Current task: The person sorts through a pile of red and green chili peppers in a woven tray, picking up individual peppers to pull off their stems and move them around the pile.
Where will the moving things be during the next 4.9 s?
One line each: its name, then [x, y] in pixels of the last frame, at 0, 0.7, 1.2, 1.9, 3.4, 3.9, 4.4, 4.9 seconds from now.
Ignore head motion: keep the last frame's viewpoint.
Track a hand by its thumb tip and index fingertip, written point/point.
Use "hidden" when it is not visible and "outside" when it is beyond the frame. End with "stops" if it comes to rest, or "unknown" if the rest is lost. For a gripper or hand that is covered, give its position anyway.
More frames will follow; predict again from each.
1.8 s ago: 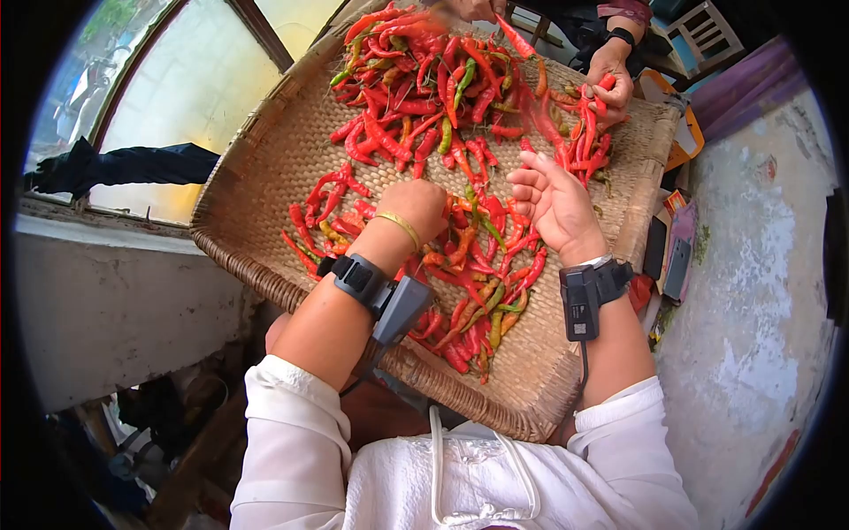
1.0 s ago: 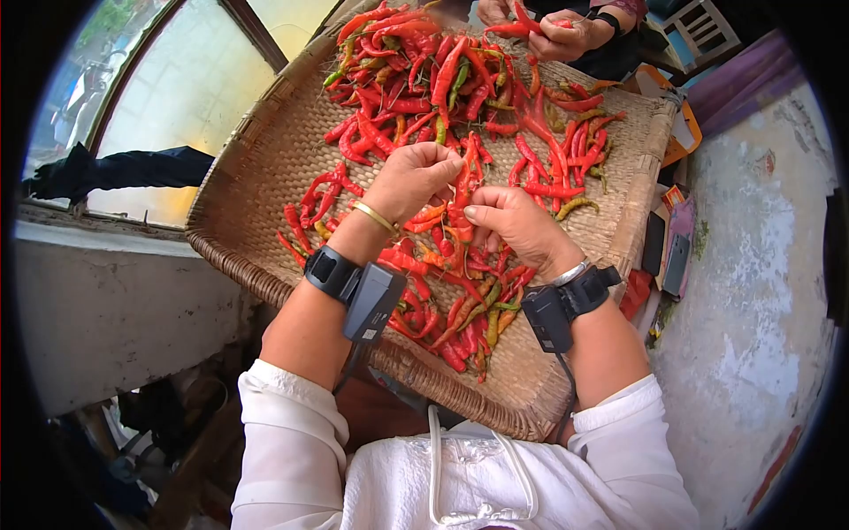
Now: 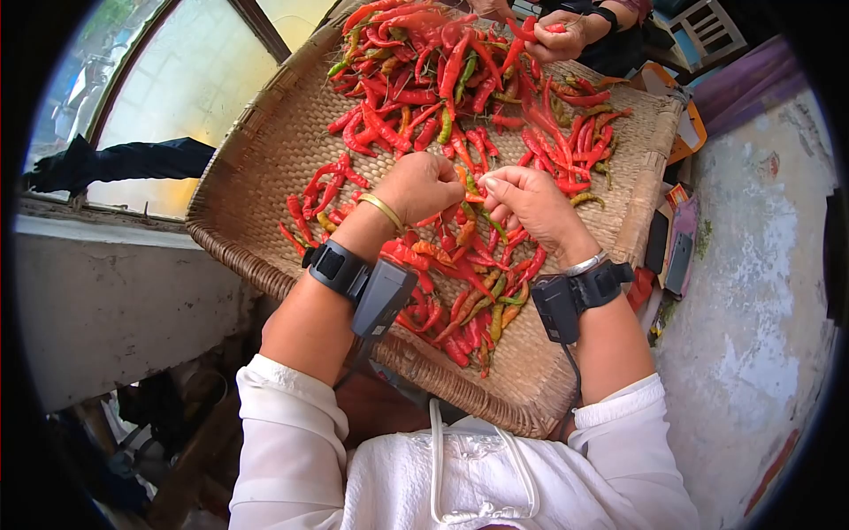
orange-red chili pepper: hidden hidden hidden hidden hidden [488, 193] [540, 159] hidden
left hand: [459, 196]/[445, 203] [451, 205]/[471, 187] [460, 193]/[464, 182] [455, 208]/[460, 194] [453, 251]/[446, 240] [480, 200]/[475, 201] [471, 174]/[466, 174] [435, 212]/[424, 203]
right hand: [487, 181]/[481, 191] [567, 137]/[550, 139] [483, 194]/[478, 191] [535, 150]/[519, 153] [517, 157]/[504, 161] [478, 205]/[476, 197] [528, 156]/[519, 153] [543, 143]/[531, 143]

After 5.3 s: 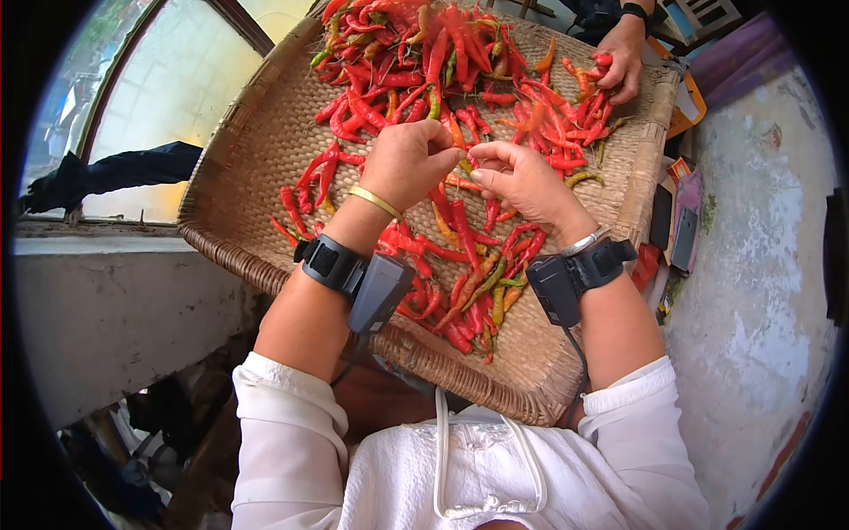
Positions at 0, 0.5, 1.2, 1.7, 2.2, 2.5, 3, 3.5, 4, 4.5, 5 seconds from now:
long green chili pepper: [468, 168] [468, 168] [468, 168] [468, 168] [468, 168] [468, 168] [468, 168] [472, 196] [503, 151] [516, 112] [508, 100]
curved orange chili pepper: [458, 182] [515, 135] [554, 113] [516, 91] [516, 91] hidden hidden hidden hidden hidden hidden
pointed red chili pepper: hidden hidden [467, 174] [455, 121] hidden hidden hidden hidden hidden hidden hidden
curved red chili pepper: hidden hidden hidden hidden hidden hidden [454, 162] [430, 118] [445, 119] [458, 116] [490, 102]
left hand: [454, 155]/[441, 152] [463, 163]/[458, 151] [450, 190]/[444, 180] [468, 137]/[460, 155] [469, 180]/[462, 166] [458, 201]/[456, 190] [428, 173]/[420, 167] [419, 143]/[410, 148] [434, 145]/[424, 149] [444, 144]/[438, 146] [464, 129]/[461, 134]
right hand: [475, 172]/[473, 161] [490, 150]/[487, 154] [529, 123]/[520, 126] [546, 120]/[531, 122] [560, 109]/[546, 118] [487, 158]/[482, 161] [472, 194]/[477, 178] [484, 213]/[492, 206] [502, 149]/[510, 157] [527, 111]/[525, 120] [478, 144]/[470, 160]

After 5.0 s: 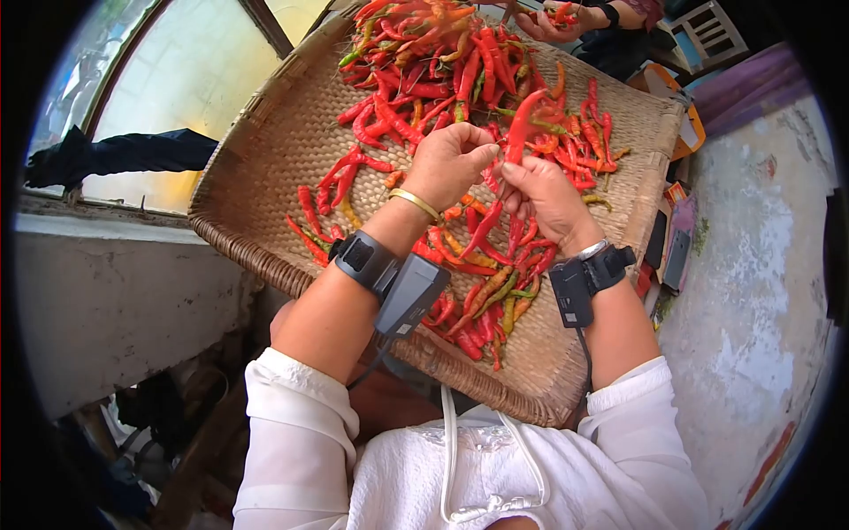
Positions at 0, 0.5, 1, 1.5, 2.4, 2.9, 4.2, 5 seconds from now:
bunch of red and green chili peppers: [434, 48] [434, 48] [434, 48] [434, 48] [446, 57] [458, 76] [441, 217] [449, 184]
left hand: [497, 147]/[492, 152] [459, 207]/[457, 201] [457, 223]/[459, 212] [448, 239]/[449, 224] [403, 11]/[402, 8] [451, 32]/[455, 8] [374, 202]/[348, 154] [431, 198]/[413, 170]
right hand: [507, 163]/[497, 177] [503, 233]/[489, 221] [526, 169]/[529, 153] [520, 169]/[516, 165] [505, 48]/[505, 54] [492, 29]/[460, 28] [511, 322]/[521, 296] [502, 226]/[506, 204]

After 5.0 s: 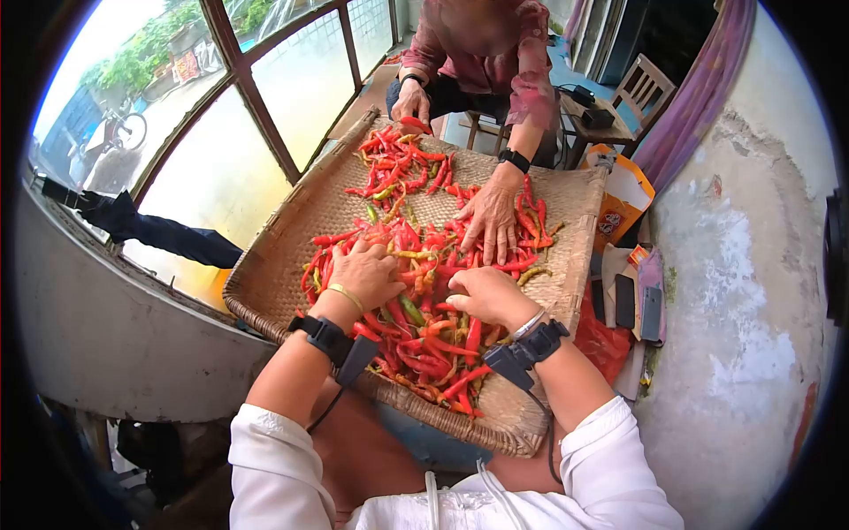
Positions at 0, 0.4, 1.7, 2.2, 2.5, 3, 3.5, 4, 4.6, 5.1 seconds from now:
bunch of red and green chili peppers: [418, 281] [401, 272] [358, 274] stops
bright red chili pepper: hidden hidden [455, 295] [461, 299] [488, 201] [475, 212] stops
thick orange-red chili pepper: hidden hidden hidden hidden hidden hidden [453, 273] [474, 238] hidden hidden
left hand: [401, 288]/[388, 270] [375, 280]/[361, 265] [459, 289]/[459, 265] [440, 288]/[434, 284] [420, 284]/[414, 275] [426, 302]/[419, 297] [441, 270]/[434, 254] [431, 288]/[423, 284] [430, 286]/[429, 282] [433, 271]/[428, 261]
right hand: [451, 302]/[455, 287] [446, 315]/[448, 302] [465, 288]/[463, 280] [468, 302]/[470, 296] [497, 213]/[499, 208] [441, 291]/[425, 282] [452, 260]/[456, 268] [491, 224]/[484, 229] [440, 307]/[435, 304] [448, 282]/[450, 286]

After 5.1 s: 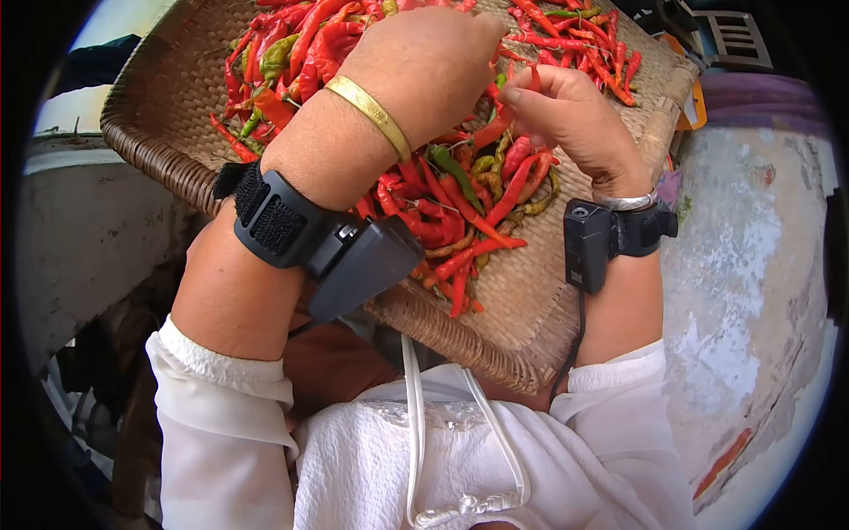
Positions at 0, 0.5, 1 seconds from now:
deep red chili pepper: hidden [489, 91] [505, 101]
left hand: [481, 66]/[474, 47] [451, 128]/[451, 120] [464, 96]/[479, 82]
right hand: [504, 95]/[499, 102] [492, 106]/[485, 89] [482, 118]/[472, 96]

